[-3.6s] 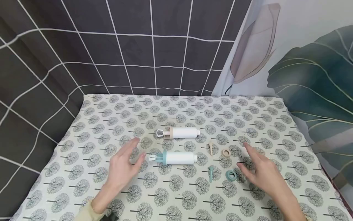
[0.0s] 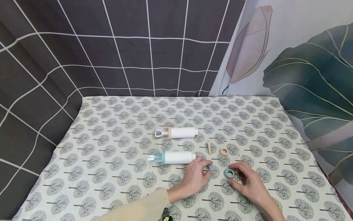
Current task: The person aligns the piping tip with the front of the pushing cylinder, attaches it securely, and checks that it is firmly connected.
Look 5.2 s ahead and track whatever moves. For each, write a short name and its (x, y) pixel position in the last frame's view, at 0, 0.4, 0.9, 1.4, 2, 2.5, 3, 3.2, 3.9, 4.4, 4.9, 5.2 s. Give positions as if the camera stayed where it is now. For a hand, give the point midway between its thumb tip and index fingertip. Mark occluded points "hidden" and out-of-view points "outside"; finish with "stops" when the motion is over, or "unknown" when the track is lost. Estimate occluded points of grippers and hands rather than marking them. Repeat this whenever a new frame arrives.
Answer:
teal piping tip: (210, 170) (210, 170) (210, 172) (212, 178) (216, 178) (218, 174) (214, 165) (213, 164) (213, 160) stops
teal coupler ring: (229, 173) (229, 173) (229, 173) (230, 174) (231, 173) (232, 171) (232, 168) (231, 167) (228, 165) (222, 163) (219, 163) (217, 163)
left hand: (214, 168) (215, 169) (215, 170) (215, 174) (215, 176) (218, 173) (212, 164) stops
right hand: (232, 176) (232, 177) (232, 176) (232, 176) (234, 176) (235, 175) (235, 172) (235, 171) (231, 168) (224, 168) (222, 167) (220, 167)

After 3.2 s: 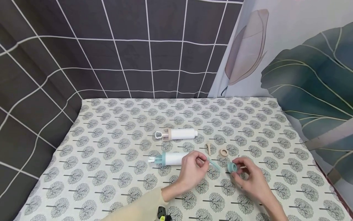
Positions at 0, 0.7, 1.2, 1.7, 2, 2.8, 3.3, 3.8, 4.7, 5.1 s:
teal piping tip: (213, 164) (213, 161) (213, 161) (212, 161) (212, 161) (218, 166) (220, 167) (222, 165) stops
teal coupler ring: (232, 167) (228, 165) (222, 164) (219, 163) (217, 163) stops
left hand: (211, 163) (209, 161) (210, 162) (210, 163) (211, 163) (213, 167) stops
right hand: (235, 171) (231, 168) (225, 168) (222, 167) (220, 167) (218, 166) stops

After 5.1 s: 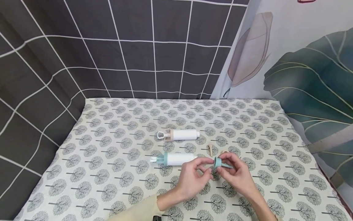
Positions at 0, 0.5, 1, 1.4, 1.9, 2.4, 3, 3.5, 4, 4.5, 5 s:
teal piping tip: (225, 165) (225, 165) (225, 165) (225, 164) (224, 164) (223, 165) (223, 165) (223, 164) (222, 164) (219, 165) (214, 165)
teal coupler ring: (218, 162) (217, 162) (217, 162) (217, 161) (217, 161) (216, 162) (215, 162) (216, 161) (215, 161) (212, 162) (208, 162)
left hand: (215, 168) (199, 158) (186, 155) (182, 154) (180, 158) (181, 160) (181, 162) (180, 161) (181, 162) (182, 163) (183, 164)
right hand: (221, 165) (221, 165) (221, 165) (221, 165) (220, 165) (219, 165) (219, 165) (219, 165) (218, 164) (215, 165) (211, 165)

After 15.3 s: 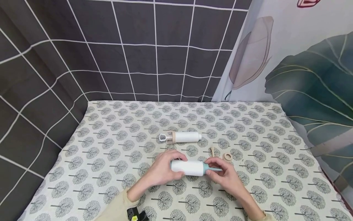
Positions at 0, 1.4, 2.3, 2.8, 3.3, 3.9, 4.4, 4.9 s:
white piping cylinder with teal handle: (184, 168) (184, 166) (184, 167) (183, 168) (180, 169) (176, 167) (173, 168) (172, 167)
teal piping tip: (214, 169) (214, 167) (212, 168) (211, 168) (208, 169) (204, 168) (200, 168) (199, 168)
teal coupler ring: (206, 168) (206, 167) (205, 167) (203, 167) (201, 168) (196, 168) (192, 167) (191, 168)
left hand: (187, 169) (187, 168) (187, 171) (186, 171) (183, 171) (179, 169) (175, 169) (175, 168)
right hand: (208, 169) (207, 171) (207, 170) (205, 170) (203, 169) (212, 165) (214, 164) (216, 164)

